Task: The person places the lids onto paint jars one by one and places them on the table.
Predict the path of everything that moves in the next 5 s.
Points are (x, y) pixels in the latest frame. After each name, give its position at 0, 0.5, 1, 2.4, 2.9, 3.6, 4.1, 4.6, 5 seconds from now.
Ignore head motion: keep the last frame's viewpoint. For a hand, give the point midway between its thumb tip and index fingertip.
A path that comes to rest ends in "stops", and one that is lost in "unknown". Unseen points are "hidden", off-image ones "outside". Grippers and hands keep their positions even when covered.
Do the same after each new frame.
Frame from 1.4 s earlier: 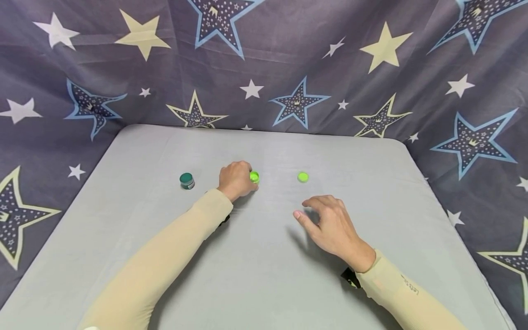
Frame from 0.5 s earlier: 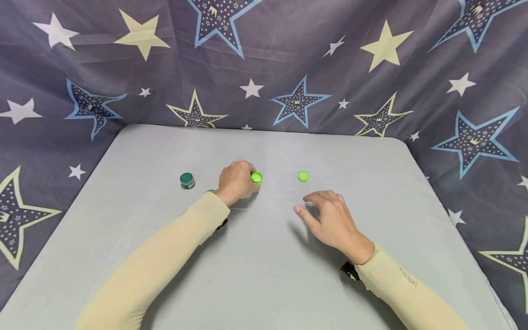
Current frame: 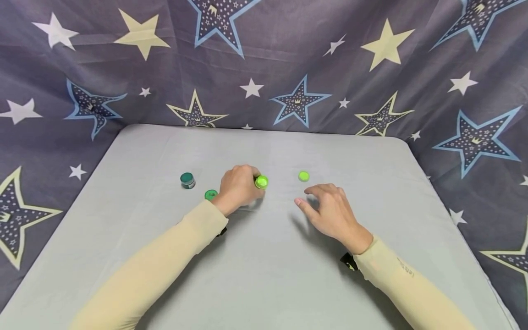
lime green paint jar: (262, 182) (262, 190) (263, 201) (265, 217) (265, 219) (263, 222) stops
lime green jar lid: (304, 176) (304, 176) (304, 176) (303, 175) (302, 176) (304, 181) (301, 190) (298, 197) (295, 202)
left hand: (256, 186) (257, 193) (258, 204) (260, 223) (260, 224) (259, 227) stops
right hand: (293, 196) (296, 188) (296, 183) (294, 179) (295, 180) (295, 184) (292, 191) (288, 199) (285, 204)

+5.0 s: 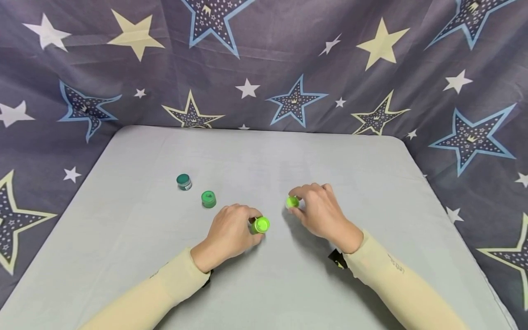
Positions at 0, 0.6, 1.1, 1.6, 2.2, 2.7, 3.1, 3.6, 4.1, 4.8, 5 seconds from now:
lime green jar lid: (292, 203) (287, 210) (281, 217) (276, 223) (273, 225) (272, 226) (272, 226) (272, 225) (272, 226) stops
right hand: (282, 204) (277, 212) (271, 221) (266, 226) (263, 228) (262, 229) (262, 230) (262, 230) (263, 230) (269, 230) (270, 229)

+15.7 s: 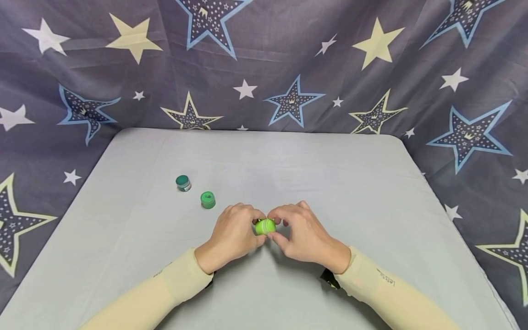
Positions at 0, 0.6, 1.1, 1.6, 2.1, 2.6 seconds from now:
lime green paint jar: (261, 227) (261, 227) (261, 226) (258, 220) (250, 207) (245, 206)
lime green jar lid: (270, 225) (270, 224) (269, 223) (261, 218) (252, 205) (246, 203)
left hand: (260, 231) (259, 230) (259, 228) (254, 222) (246, 210) (241, 209)

